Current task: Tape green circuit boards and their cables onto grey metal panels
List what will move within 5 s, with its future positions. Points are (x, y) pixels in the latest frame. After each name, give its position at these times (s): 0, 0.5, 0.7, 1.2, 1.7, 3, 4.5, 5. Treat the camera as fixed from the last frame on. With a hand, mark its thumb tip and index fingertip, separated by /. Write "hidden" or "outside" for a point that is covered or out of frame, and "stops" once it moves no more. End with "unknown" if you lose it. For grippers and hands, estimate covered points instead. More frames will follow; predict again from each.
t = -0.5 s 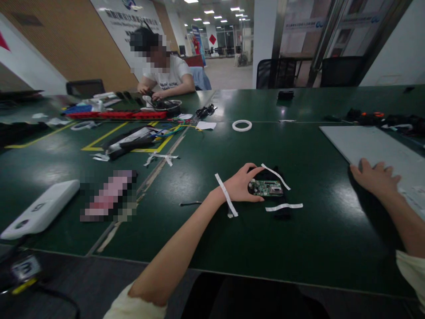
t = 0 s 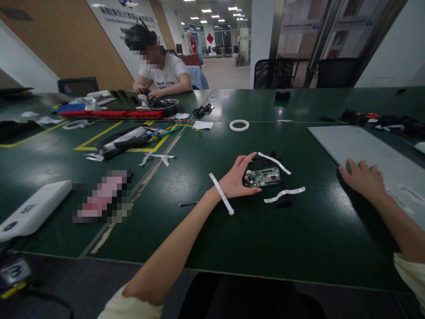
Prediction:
green circuit board in black bracket with cables: (264, 177) (263, 177) (262, 175) (260, 172) (261, 176) (262, 184) (269, 185) (269, 185)
grey metal panel: (375, 167) (348, 170) (325, 171) (282, 184) (265, 189) stops
white tape strip: (275, 161) (275, 160) (275, 158) (271, 155) (273, 164) (274, 172) stops
white tape strip: (284, 193) (285, 194) (284, 192) (282, 189) (282, 196) (280, 204) stops
white tape strip: (221, 193) (221, 193) (220, 192) (217, 191) (220, 194) (215, 190) (243, 188) (245, 189)
left hand: (260, 193)/(257, 154) (260, 194)/(257, 152) (260, 192)/(256, 151) (257, 188)/(253, 148) (259, 193)/(258, 156) (250, 200)/(257, 162) (266, 169)/(271, 164) (266, 173)/(270, 162)
right hand: (340, 169)/(349, 164) (316, 179)/(317, 164) (304, 186)/(302, 169) (289, 223)/(276, 201) (312, 196)/(307, 203) unknown

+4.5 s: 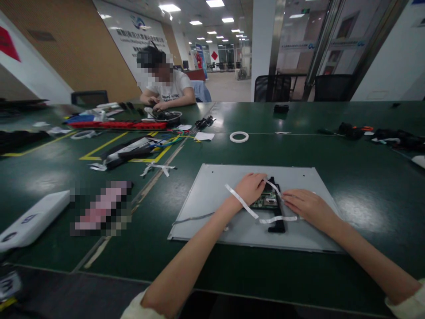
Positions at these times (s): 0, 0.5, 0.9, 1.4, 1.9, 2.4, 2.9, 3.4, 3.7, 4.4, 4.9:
white tape strip: (275, 187) (273, 186) (274, 187) (276, 184) (277, 178) (275, 180) (273, 183) stops
white tape strip: (242, 201) (243, 202) (244, 201) (244, 201) (242, 200) (232, 195) (241, 190) (247, 188) stops
left hand: (264, 182)/(269, 178) (264, 186)/(268, 175) (264, 187)/(269, 176) (265, 186)/(269, 176) (264, 187)/(266, 169) (263, 172)/(263, 171) (262, 171)/(263, 169) (264, 173)/(265, 172) (264, 172)/(265, 172) (266, 176)/(267, 172) (266, 176)/(267, 173)
right hand: (289, 204)/(281, 200) (278, 191)/(280, 194) (281, 193)/(282, 195) (283, 191)/(285, 192) (290, 186)/(290, 190) (289, 190)/(288, 194) (285, 194)/(288, 202) stops

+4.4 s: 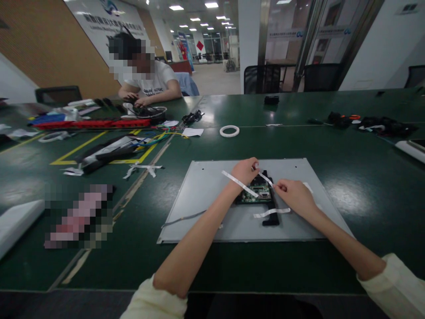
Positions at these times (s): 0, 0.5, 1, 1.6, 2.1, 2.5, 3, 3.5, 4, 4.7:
white tape strip: (272, 211) (272, 211) (272, 211) (272, 211) (272, 211) (272, 211) (272, 211) (272, 211) (271, 211) (276, 199)
white tape strip: (240, 183) (240, 184) (240, 185) (241, 184) (241, 184) (242, 183) (242, 182) (241, 180) (237, 200) (231, 206)
left hand: (258, 170)/(259, 166) (258, 170)/(259, 167) (258, 169)/(259, 166) (256, 166)/(258, 161) (256, 167)/(258, 162) (257, 170)/(257, 169) (252, 167)/(255, 164) (253, 165)/(256, 159) (265, 190)/(266, 193) (278, 187)/(281, 188)
right hand: (276, 186)/(281, 195) (277, 186)/(282, 196) (277, 183)/(278, 193) (279, 176)/(277, 183) (277, 185)/(284, 196) (276, 188)/(282, 196) (279, 192)/(286, 198) (285, 194)/(283, 195) (283, 215)/(281, 210) (286, 208)/(284, 206)

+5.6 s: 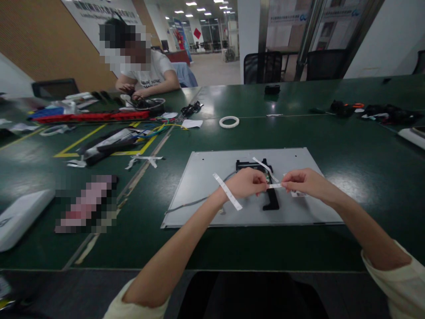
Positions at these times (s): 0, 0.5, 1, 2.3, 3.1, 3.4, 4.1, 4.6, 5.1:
white tape strip: (275, 186) (275, 194) (275, 196) (274, 196) (274, 196) (274, 196) (272, 197) (270, 201) (262, 205)
white tape strip: (228, 191) (241, 207) (243, 208) (247, 214) (242, 209) (242, 209) (245, 219) (245, 216) (241, 211)
left hand: (268, 187)/(266, 192) (267, 195)/(265, 200) (268, 197)/(264, 202) (267, 195)/(258, 197) (262, 195)/(255, 197) (262, 195)/(255, 198) (261, 199)/(265, 196) (263, 202)/(262, 200) (261, 191)/(260, 190)
right hand: (283, 187)/(282, 189) (284, 196)/(282, 198) (282, 196)/(282, 199) (280, 196)/(286, 200) (282, 195)/(288, 200) (280, 194)/(289, 201) (279, 197)/(288, 197) (282, 200)/(294, 201) (266, 216)/(255, 208)

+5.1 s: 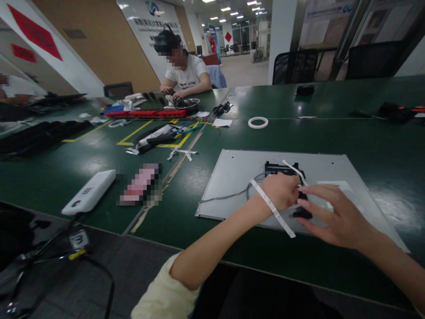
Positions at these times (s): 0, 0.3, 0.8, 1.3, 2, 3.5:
white tape strip: (300, 206) (304, 204) (311, 203) stops
white tape strip: (273, 208) (277, 211) (298, 172) (262, 164) (255, 179) (256, 183)
left hand: (297, 191)/(295, 190) (298, 189)/(294, 191) (284, 170)/(282, 168) (250, 188)/(248, 177) (247, 183)/(256, 171) (256, 182)/(257, 169)
right hand: (303, 217)/(296, 207) (301, 235)/(286, 228) (327, 192)/(325, 189) (273, 175)/(266, 170) (261, 191)/(259, 191) (255, 210)/(258, 213)

